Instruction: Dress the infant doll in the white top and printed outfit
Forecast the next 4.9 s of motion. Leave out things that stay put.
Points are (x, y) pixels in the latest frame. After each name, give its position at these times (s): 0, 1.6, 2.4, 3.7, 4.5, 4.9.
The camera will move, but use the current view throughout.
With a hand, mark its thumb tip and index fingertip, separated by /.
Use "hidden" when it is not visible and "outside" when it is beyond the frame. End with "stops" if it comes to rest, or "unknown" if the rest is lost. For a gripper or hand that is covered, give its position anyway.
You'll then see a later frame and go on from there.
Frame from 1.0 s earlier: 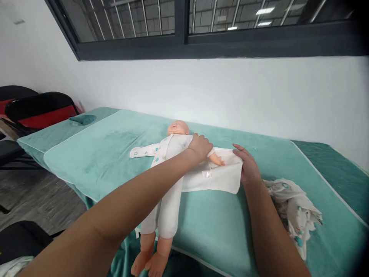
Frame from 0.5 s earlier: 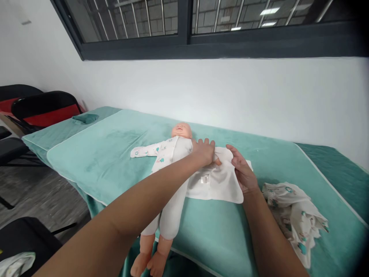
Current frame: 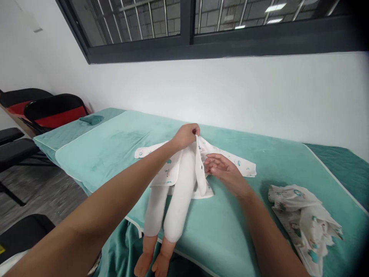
infant doll: (176, 181) (176, 181) (196, 168) (199, 170) (192, 169) (192, 169)
white printed baby top: (187, 163) (184, 165) (201, 153) (205, 153) (202, 152) (199, 151)
left hand: (194, 138)/(198, 138) (167, 151)/(167, 157) (179, 143)/(174, 139) (157, 138)/(158, 135) (161, 143)/(163, 137) (166, 150)/(171, 146)
right hand: (211, 170)/(206, 159) (199, 164)/(201, 166) (227, 150)/(222, 147) (255, 149)/(248, 143) (238, 170)/(255, 167) (197, 169)/(202, 159)

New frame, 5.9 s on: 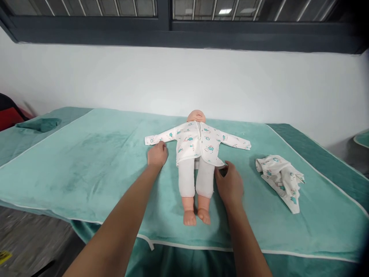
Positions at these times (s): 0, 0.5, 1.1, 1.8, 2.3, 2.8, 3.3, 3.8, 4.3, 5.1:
white printed baby top: (198, 142) (200, 143) (210, 149) stops
white printed baby pants: (281, 178) (281, 178) (281, 178) (255, 179) (216, 220) (201, 260) (202, 248) (202, 244) (207, 267) (192, 272)
left hand: (163, 148)/(165, 147) (163, 147)/(165, 147) (162, 146)/(165, 146) (187, 186)/(191, 181) (251, 240)/(273, 187) unknown
right hand: (218, 168)/(226, 162) (221, 171)/(224, 163) (239, 185)/(243, 177) (270, 170)/(263, 171) unknown

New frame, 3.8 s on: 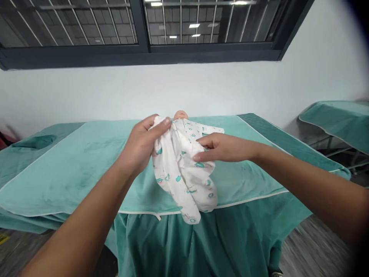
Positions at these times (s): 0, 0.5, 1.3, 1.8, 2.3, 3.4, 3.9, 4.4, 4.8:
white printed baby pants: (183, 169) (188, 180) (185, 197) (192, 191) (190, 192) (184, 172) (195, 167) (194, 158) (191, 151)
left hand: (172, 121)/(172, 132) (184, 145)/(185, 145) (187, 175)/(192, 170) (193, 171)/(192, 174) (198, 175)/(199, 175) (187, 156)/(187, 155) (198, 157)/(201, 154) (190, 143)/(190, 138) (183, 134)/(187, 129)
right hand: (195, 159)/(204, 160) (195, 168)/(192, 170) (196, 173)/(187, 172) (202, 177)/(200, 175) (204, 175)/(203, 176) (195, 162)/(196, 156) unknown

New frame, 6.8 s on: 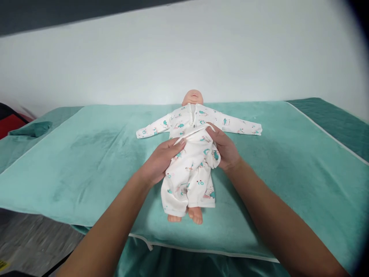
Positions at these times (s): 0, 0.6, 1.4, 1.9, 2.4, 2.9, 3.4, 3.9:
white printed baby pants: (189, 171) (185, 171) (201, 178) (194, 190) (191, 206) (187, 211) (182, 201) (179, 177)
left hand: (186, 143)/(194, 144) (182, 135)/(188, 137) (194, 161)/(194, 156) (189, 184)/(181, 180) (176, 222)/(172, 213) (161, 217)/(160, 215) (155, 176)/(156, 182) (166, 142)/(163, 149)
right hand: (204, 129)/(196, 128) (192, 153)/(183, 150) (195, 146)/(189, 150) (189, 181)/(184, 174) (184, 182)/(181, 185) (180, 187)/(180, 188) (175, 180)/(184, 179) (181, 167)/(178, 165)

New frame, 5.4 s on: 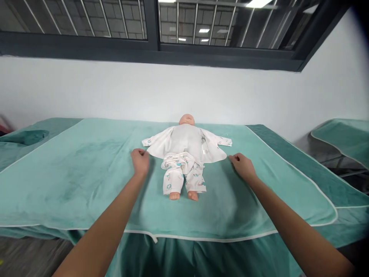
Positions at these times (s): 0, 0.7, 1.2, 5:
left hand: (148, 151)/(147, 149) (165, 161)/(167, 165) (169, 161)/(170, 162) (166, 153)/(168, 154)
right hand: (229, 156)/(233, 161) (202, 165)/(205, 168) (203, 147)/(205, 151) unknown

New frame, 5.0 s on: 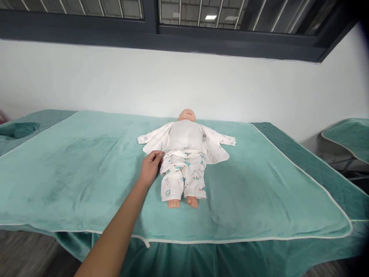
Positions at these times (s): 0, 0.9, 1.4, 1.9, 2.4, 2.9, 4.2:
left hand: (162, 153)/(164, 154) (162, 154)/(164, 155) (162, 154)/(164, 155) (166, 156)/(167, 153) (175, 158)/(175, 154) (176, 150)/(172, 150) (174, 139)/(174, 142)

